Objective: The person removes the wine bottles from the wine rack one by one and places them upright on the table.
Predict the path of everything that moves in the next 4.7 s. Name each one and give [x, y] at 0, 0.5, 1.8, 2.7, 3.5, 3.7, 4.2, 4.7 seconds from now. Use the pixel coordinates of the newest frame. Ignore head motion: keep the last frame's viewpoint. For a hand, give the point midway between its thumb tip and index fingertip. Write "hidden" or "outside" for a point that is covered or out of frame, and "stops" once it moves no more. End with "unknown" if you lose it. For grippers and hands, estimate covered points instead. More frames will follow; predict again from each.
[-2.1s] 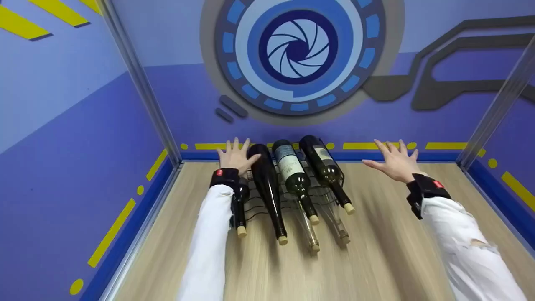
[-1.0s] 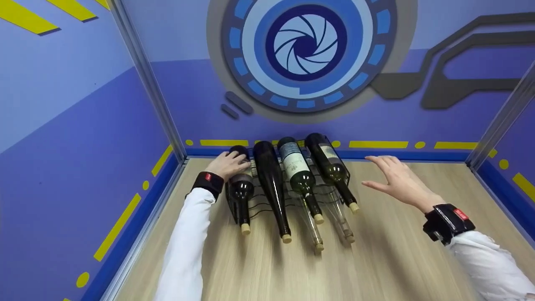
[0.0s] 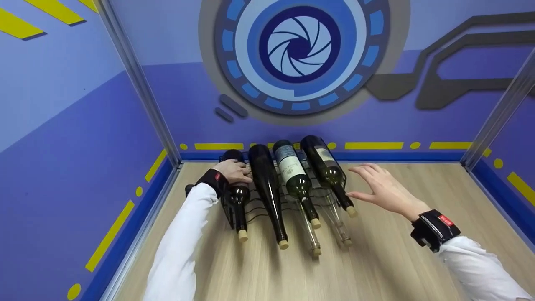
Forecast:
dark wine bottle with gray label: [237, 186] [239, 183] [258, 137] [313, 161] [351, 199] [354, 207] [355, 227] [356, 233]
left hand: [249, 184] [243, 184] [260, 143] [316, 162] [355, 199] [357, 208] [359, 225] [359, 230]
right hand: [352, 185] [351, 186] [361, 168] [369, 158] [374, 152] [374, 150] [363, 161] [345, 177]

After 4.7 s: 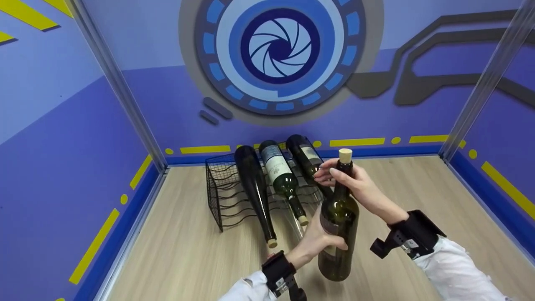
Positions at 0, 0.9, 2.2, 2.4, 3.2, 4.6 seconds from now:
dark wine bottle with gray label: [339, 226] [339, 229] [379, 186] [374, 176] [367, 166] [365, 164]
left hand: [345, 224] [343, 232] [336, 246] [335, 247] [334, 252] [332, 252]
right hand: [328, 173] [336, 184] [381, 150] [381, 141] [375, 135] [370, 134]

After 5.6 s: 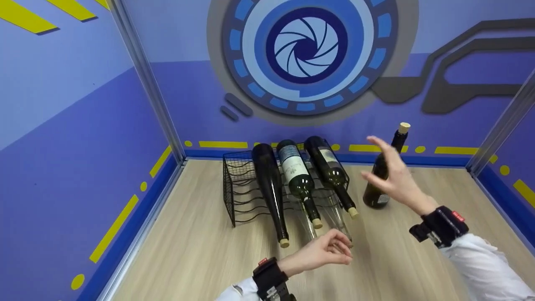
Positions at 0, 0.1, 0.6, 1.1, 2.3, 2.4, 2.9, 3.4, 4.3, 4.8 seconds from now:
tall tapered brown wine bottle: [268, 185] [268, 185] [268, 185] [268, 185] [270, 185] [270, 185] [270, 185] [271, 185] [269, 180] [269, 167]
left hand: [352, 254] [351, 252] [330, 214] [285, 171] [273, 171] [273, 173] [274, 180] [274, 181] [270, 179] [268, 171]
right hand: [369, 160] [363, 167] [344, 206] [341, 227] [331, 245] [332, 245] [333, 237] [352, 217] [372, 205] [380, 200]

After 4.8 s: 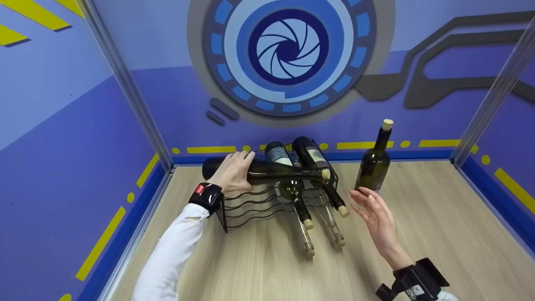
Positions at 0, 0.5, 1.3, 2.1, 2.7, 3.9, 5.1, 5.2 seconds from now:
tall tapered brown wine bottle: [257, 171] [272, 180] [296, 210] [327, 230] [342, 238] [344, 239] [372, 241] [378, 240]
left hand: [257, 174] [270, 187] [299, 220] [333, 238] [348, 247] [350, 251] [344, 259] [342, 262]
right hand: [368, 197] [375, 188] [373, 180] [372, 177] [367, 171] [346, 183] [367, 186] [373, 184]

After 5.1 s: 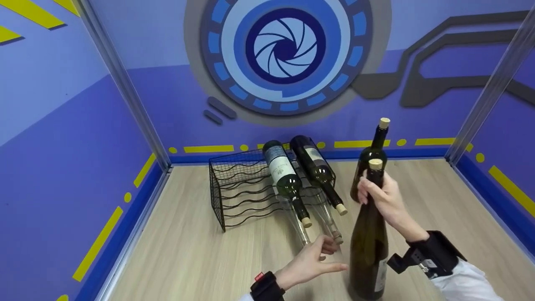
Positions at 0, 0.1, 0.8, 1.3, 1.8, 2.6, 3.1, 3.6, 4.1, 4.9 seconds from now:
tall tapered brown wine bottle: [369, 238] [375, 238] [398, 206] [403, 180] [400, 172] stops
left hand: [343, 257] [340, 259] [321, 266] [315, 267] [314, 268] [317, 268] [318, 269] [315, 268] [306, 251] [281, 196]
right hand: [364, 184] [371, 181] [404, 153] [411, 138] [410, 135] [409, 128] [408, 128] [430, 118] [406, 128] [344, 206]

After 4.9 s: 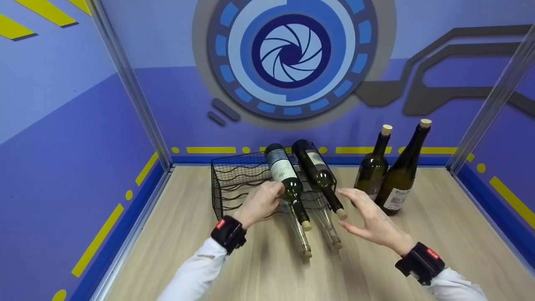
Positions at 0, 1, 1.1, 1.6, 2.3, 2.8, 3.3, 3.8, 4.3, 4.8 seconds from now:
green wine bottle with blue and white label: [288, 180] [287, 182] [288, 182] [289, 181] [290, 174] [283, 164] [295, 166] [304, 190] [315, 214] [322, 227]
left hand: [282, 199] [291, 175] [292, 176] [296, 181] [294, 174] [288, 170] [299, 173] [310, 187] [322, 210] [331, 220]
right hand: [344, 211] [332, 227] [333, 227] [336, 224] [350, 212] [351, 204] [353, 193] [352, 187] [350, 186] [347, 179]

